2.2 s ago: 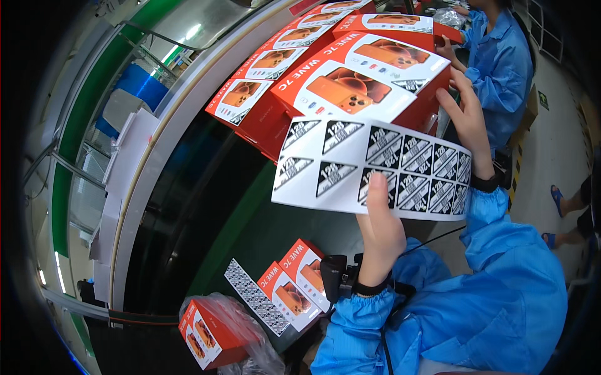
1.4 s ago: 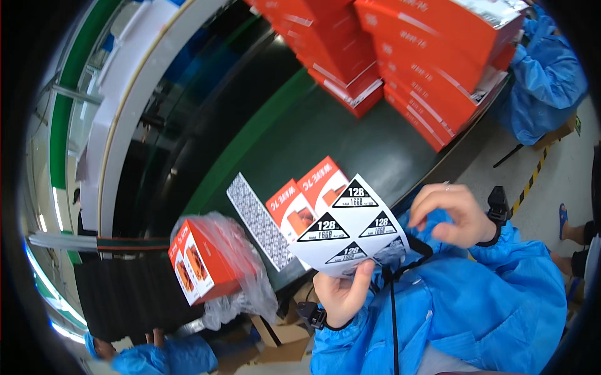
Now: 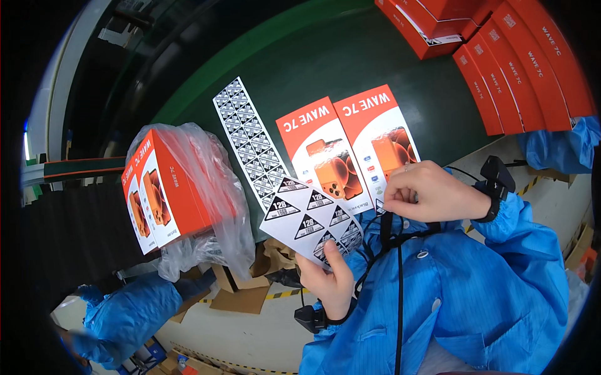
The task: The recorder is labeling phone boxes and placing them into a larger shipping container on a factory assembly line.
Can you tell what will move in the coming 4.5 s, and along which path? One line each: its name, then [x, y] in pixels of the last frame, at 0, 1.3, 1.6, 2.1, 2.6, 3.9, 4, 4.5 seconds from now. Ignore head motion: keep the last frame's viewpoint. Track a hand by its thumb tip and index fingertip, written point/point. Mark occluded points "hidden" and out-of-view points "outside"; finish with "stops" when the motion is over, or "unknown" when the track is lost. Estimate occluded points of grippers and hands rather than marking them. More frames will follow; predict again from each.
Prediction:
sheet of triangular stickers: [310, 220] [341, 210] [313, 248] [309, 226] [262, 251] [412, 162] [418, 162] [327, 194]
orange WAVE 7C phone box: [324, 157] [324, 157] [324, 157] [324, 157] [324, 157] [423, 109] [432, 113] [432, 115]
orange WAVE 7C phone box: [380, 141] [380, 141] [380, 141] [380, 141] [380, 141] [466, 98] [471, 98] [474, 103]
left hand: [327, 243]/[311, 236] [351, 256]/[338, 249] [351, 258]/[344, 254] [339, 251]/[331, 248] [288, 264]/[272, 259] [409, 167]/[415, 159] [413, 161]/[417, 152] [185, 246]/[164, 228]
right hand: [393, 210]/[396, 205] [379, 225]/[391, 205] [366, 260]/[358, 246] [347, 254]/[348, 242] [333, 213]/[338, 211] [483, 134]/[477, 118] [487, 126]/[481, 115] [369, 215]/[350, 207]

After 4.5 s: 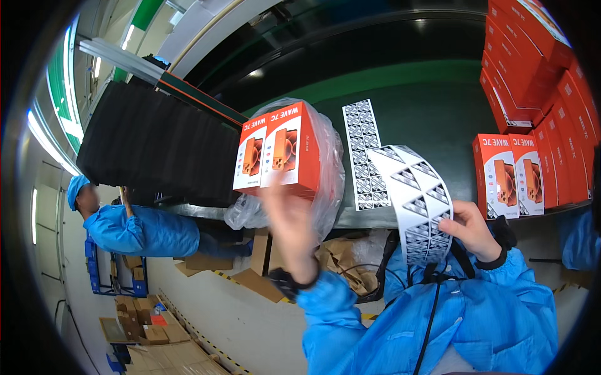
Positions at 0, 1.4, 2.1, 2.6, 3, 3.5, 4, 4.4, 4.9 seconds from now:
sheet of triangular stickers: [418, 202] [434, 190] [391, 212] [339, 238] [341, 266] [331, 273] [322, 256] [296, 253] [295, 251]
left hand: [302, 193]/[287, 174] [303, 229]/[295, 214] [376, 262]/[359, 231] [375, 273]/[364, 265] [377, 278]/[368, 268] [365, 278]/[355, 277] [361, 268]/[343, 261] [327, 268]/[305, 260] [325, 266]/[303, 258]
right hand: [441, 224]/[429, 218] [463, 230]/[454, 211] [421, 241]/[409, 223] [386, 277]/[384, 263] [384, 283]/[383, 269] [373, 283]/[368, 270] [377, 276]/[381, 268] [359, 204]/[368, 206] [365, 208]/[370, 207]

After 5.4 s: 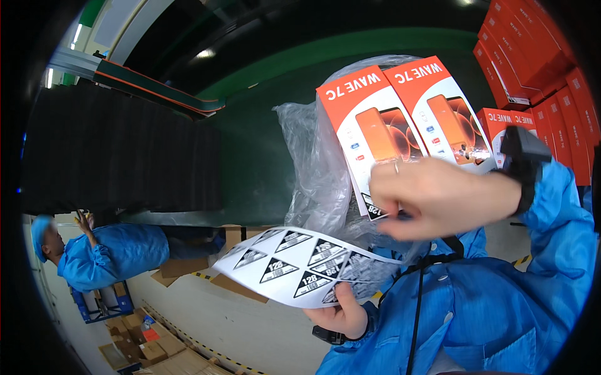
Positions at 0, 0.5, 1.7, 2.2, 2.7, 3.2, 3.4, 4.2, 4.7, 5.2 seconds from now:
sheet of triangular stickers: [305, 267] [350, 269] [354, 258] [342, 243] [338, 240] [332, 252] [335, 256] [485, 198] [498, 193] [441, 206]
orange WAVE 7C phone box: [374, 136] [374, 136] [374, 136] [374, 136] [374, 136] [374, 136] [374, 136] [503, 143] [518, 147] [518, 147]
orange WAVE 7C phone box: [439, 114] [439, 114] [439, 114] [439, 114] [439, 114] [439, 114] [439, 114] [530, 161] [544, 153] [544, 153]
left hand: [338, 284]/[300, 277] [395, 278]/[346, 268] [419, 253]/[395, 244] [377, 261]/[341, 254] [377, 259]/[342, 251] [364, 269]/[325, 262] [333, 292]/[315, 240] [488, 213]/[481, 191] [497, 206]/[494, 189] [461, 251]/[439, 235]
right hand: [393, 230]/[395, 210] [428, 271]/[425, 256] [446, 250]/[445, 235] [466, 188]/[467, 186] [463, 189]/[463, 188] [460, 185]/[460, 168] [471, 192]/[465, 167] [546, 190]/[548, 177] [544, 196]/[548, 188] [499, 228]/[507, 219]

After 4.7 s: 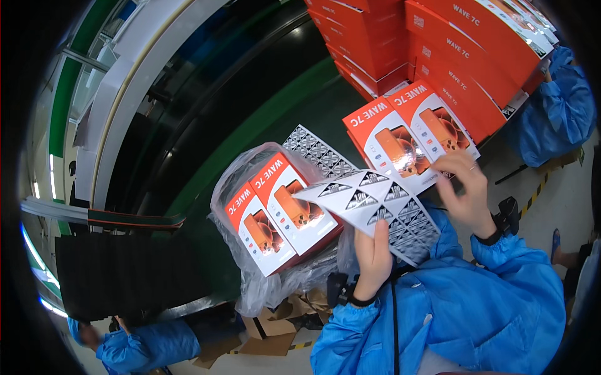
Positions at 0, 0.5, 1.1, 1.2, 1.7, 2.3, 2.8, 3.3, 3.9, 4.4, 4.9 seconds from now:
sheet of triangular stickers: [380, 208] [306, 255] [264, 286] [272, 291] [257, 289] [255, 288] [267, 283] [267, 288] [257, 305] [260, 311] [259, 310]
left hand: [381, 222]/[378, 206] [346, 281]/[314, 276] [314, 289]/[297, 286] [310, 291]/[295, 288] [281, 297]/[263, 296] [279, 297]/[260, 296] [281, 301]/[259, 299] [293, 305]/[290, 298] [293, 305]/[288, 305] [272, 312]/[263, 312] [273, 310]/[263, 309]
right hand: [442, 176]/[439, 167] [355, 256]/[359, 244] [323, 285]/[319, 275] [321, 283]/[318, 275] [307, 244]/[313, 239] [313, 241]/[315, 239] [306, 263]/[307, 243] [295, 303]/[282, 292] [290, 307]/[285, 298] [276, 266]/[281, 262] [275, 267]/[278, 264]

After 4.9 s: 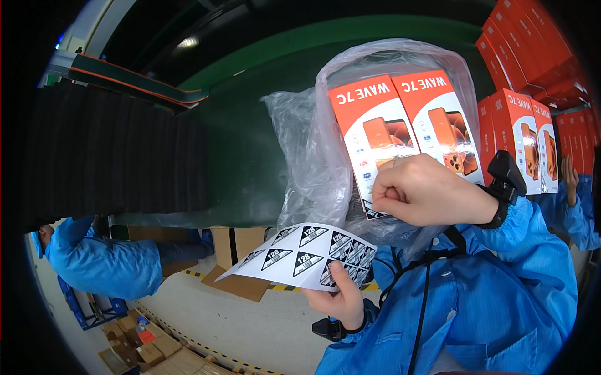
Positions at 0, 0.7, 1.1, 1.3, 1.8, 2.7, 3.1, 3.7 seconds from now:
sheet of triangular stickers: [305, 258] [346, 195] [351, 285] [447, 283] [497, 174] [510, 146] [538, 137] [517, 213]
orange WAVE 7C phone box: [376, 136] [372, 124] [380, 220] [522, 206] [529, 126] [543, 137] [563, 137] [579, 148]
orange WAVE 7C phone box: [439, 127] [448, 136] [495, 210] [579, 209] [561, 152] [568, 148] [581, 147] [593, 152]
left hand: [331, 264]/[311, 258] [332, 205]/[335, 176] [333, 313]/[318, 268] [416, 336]/[422, 258] [492, 175]/[494, 155] [528, 151]/[531, 148] [548, 149]/[550, 147] [519, 267]/[520, 250]
right hand: [382, 205]/[387, 202] [459, 194]/[470, 145] [476, 265]/[495, 206] [539, 266]/[560, 211] [557, 188]/[557, 163] [552, 185]/[554, 180] [558, 178]/[564, 177] [551, 252]/[544, 243]

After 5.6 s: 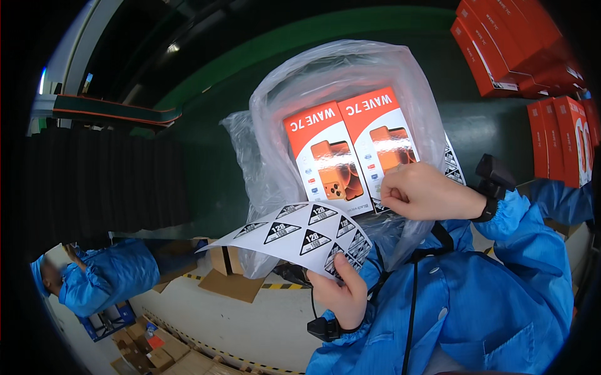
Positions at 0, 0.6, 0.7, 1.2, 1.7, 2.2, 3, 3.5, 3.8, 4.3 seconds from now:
sheet of triangular stickers: [300, 236] [315, 238] [323, 236] [363, 215] [367, 224] [352, 217] [370, 201] [323, 249] [304, 248] [264, 249]
tall stack of orange phone boxes: [507, 47] [507, 47] [507, 47] [523, 16] [535, 22] hidden [522, 48] stops
left hand: [337, 257]/[315, 248] [337, 253]/[305, 244] [341, 250]/[309, 241] [348, 239]/[320, 232] [354, 243]/[325, 237] [333, 244]/[306, 236] [378, 248]/[362, 234] [356, 249]/[349, 238] [343, 250]/[334, 240] [288, 254]/[280, 251]
right hand: [392, 201]/[397, 201] [451, 63]/[456, 50] [443, 61]/[449, 47] [441, 51]/[454, 37] [458, 50]/[469, 36] [478, 53]/[485, 38] [414, 203]/[415, 204] [372, 249]/[367, 238] [355, 247]/[351, 237] [326, 196]/[331, 192]

